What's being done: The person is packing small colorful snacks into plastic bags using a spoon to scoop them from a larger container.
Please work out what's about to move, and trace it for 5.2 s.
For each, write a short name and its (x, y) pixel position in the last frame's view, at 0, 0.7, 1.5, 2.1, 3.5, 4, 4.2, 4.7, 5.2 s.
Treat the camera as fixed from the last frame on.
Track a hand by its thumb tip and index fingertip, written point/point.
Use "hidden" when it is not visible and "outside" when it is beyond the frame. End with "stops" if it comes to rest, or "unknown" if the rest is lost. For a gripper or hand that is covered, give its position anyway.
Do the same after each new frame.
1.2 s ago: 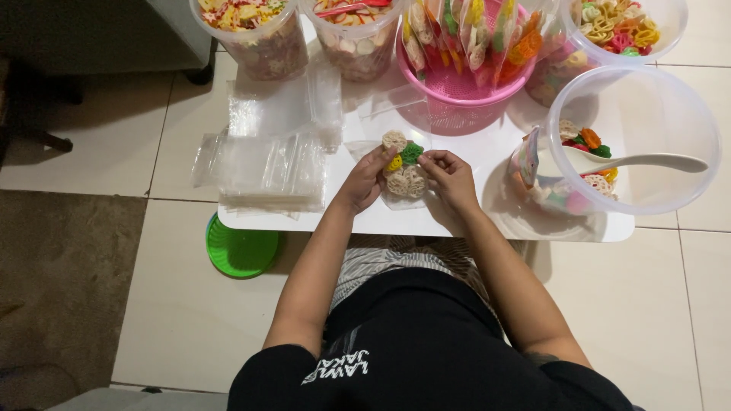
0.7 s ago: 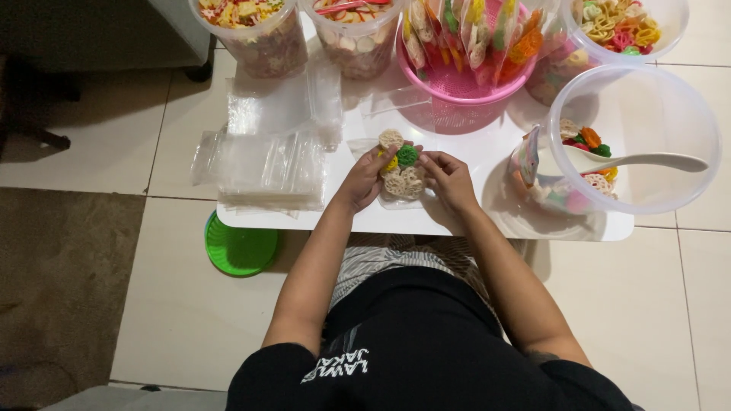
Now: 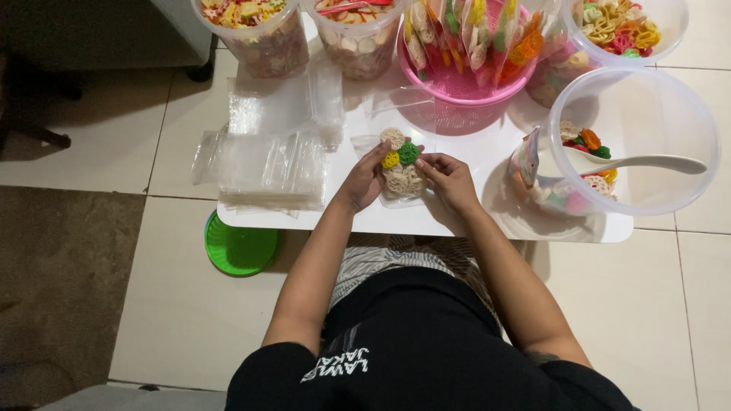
left hand: (392, 141)/(408, 137) (395, 147)/(412, 138) (393, 145)/(409, 134) (384, 138)/(411, 136) (384, 141)/(403, 136) (395, 179)/(404, 140) (394, 177)/(402, 142) (396, 163)/(403, 140) (437, 154)/(378, 108)
right hand: (417, 161)/(418, 158) (417, 162)/(418, 157) (410, 176)/(409, 160) (410, 174)/(409, 160) (416, 172)/(414, 154) (418, 171)/(416, 153) (418, 172)/(416, 155) (428, 159)/(419, 155) (410, 182)/(412, 152)

